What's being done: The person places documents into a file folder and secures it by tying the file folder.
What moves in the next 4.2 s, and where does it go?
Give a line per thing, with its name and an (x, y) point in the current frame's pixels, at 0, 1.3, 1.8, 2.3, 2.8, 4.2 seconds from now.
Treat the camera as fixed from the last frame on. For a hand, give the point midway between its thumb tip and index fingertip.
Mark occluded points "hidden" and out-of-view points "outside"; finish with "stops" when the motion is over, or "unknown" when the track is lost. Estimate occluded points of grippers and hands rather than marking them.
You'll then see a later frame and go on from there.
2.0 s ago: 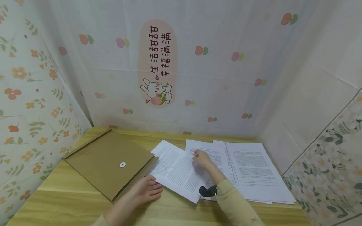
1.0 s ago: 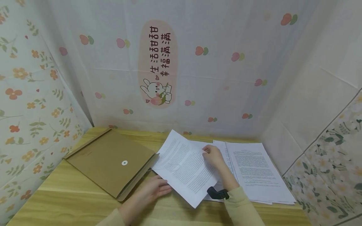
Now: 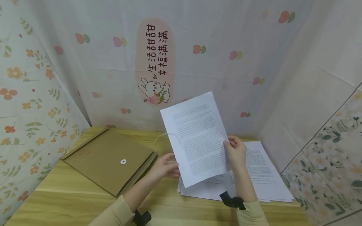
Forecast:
thin set of printed pages: (197, 138) (180, 133) (181, 148) (183, 155) (180, 170) (171, 182)
left hand: (180, 161) (170, 150) (147, 147) (140, 154) (137, 170) (130, 181)
right hand: (228, 140) (210, 155) (214, 164) (215, 170) (210, 179) (204, 188)

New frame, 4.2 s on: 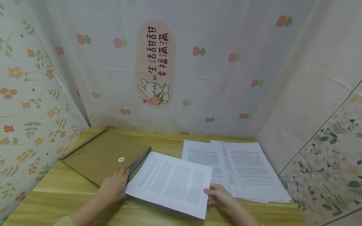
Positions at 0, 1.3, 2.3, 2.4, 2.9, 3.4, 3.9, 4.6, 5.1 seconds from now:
thin set of printed pages: (170, 183) (146, 176) (137, 172) (137, 171) (137, 169) (139, 164) (140, 163) (140, 164) (141, 166)
right hand: (203, 189) (173, 178) (154, 169) (152, 169) (145, 166) (141, 165) (140, 165) (142, 167) (150, 165)

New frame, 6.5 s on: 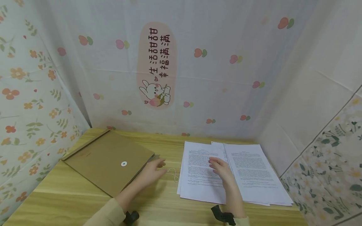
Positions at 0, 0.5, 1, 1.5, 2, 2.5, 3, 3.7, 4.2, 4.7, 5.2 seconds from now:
thick stack of printed pages: (205, 171) (205, 171) (205, 171) (203, 171) (200, 171) (198, 162) (188, 147) (188, 145) (188, 154) (190, 165) (184, 165)
left hand: (168, 165) (177, 163) (181, 162) (182, 163) (186, 171) (183, 163) (175, 152) (177, 153) (162, 153) (157, 155) (152, 157)
right hand: (212, 160) (225, 166) (229, 167) (228, 167) (224, 167) (222, 167) (216, 164) (207, 160) (214, 162) (217, 167) (218, 171)

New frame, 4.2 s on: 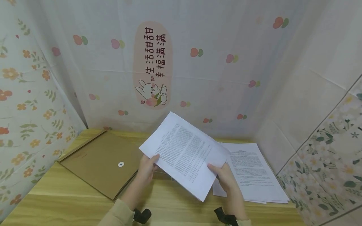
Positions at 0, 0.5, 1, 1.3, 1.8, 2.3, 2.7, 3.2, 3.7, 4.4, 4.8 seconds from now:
thick stack of printed pages: (186, 154) (187, 164) (181, 164) (181, 165) (179, 174) (178, 182) (177, 184) (174, 185) (172, 187) (170, 176) (161, 178)
left hand: (159, 153) (154, 155) (149, 157) (147, 159) (136, 172) (130, 181) (125, 183) (127, 180) (131, 181) stops
right hand: (211, 161) (215, 166) (215, 170) (215, 171) (212, 179) (211, 186) (210, 187) (208, 189) (205, 186) (203, 179) (193, 180)

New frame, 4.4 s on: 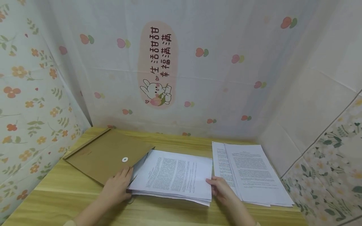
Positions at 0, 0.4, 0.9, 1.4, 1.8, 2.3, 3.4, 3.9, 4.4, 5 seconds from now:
thick stack of printed pages: (173, 176) (164, 178) (155, 178) (148, 176) (144, 174) (142, 172) (142, 166) (143, 165) (145, 165) (147, 165)
left hand: (132, 183) (132, 182) (132, 181) (132, 182) (133, 182) (135, 183) (137, 182) (139, 183) stops
right hand: (207, 180) (196, 181) (185, 182) (178, 184) (168, 180) (159, 175) (148, 166) (147, 164) (152, 164) (157, 166)

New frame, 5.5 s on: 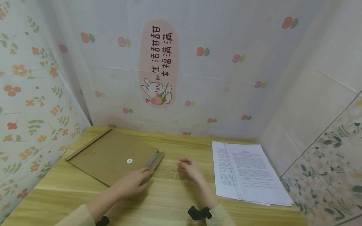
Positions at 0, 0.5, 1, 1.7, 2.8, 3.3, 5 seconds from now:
stack of printed pages: (255, 172) (255, 172) (255, 172) (255, 172) (254, 171) (252, 170) (240, 156)
left hand: (153, 178) (176, 172) (193, 169) (211, 169) (223, 171) (231, 172) (226, 172)
right hand: (182, 162) (214, 161) (245, 169) (280, 176) (283, 180) (281, 180) unknown

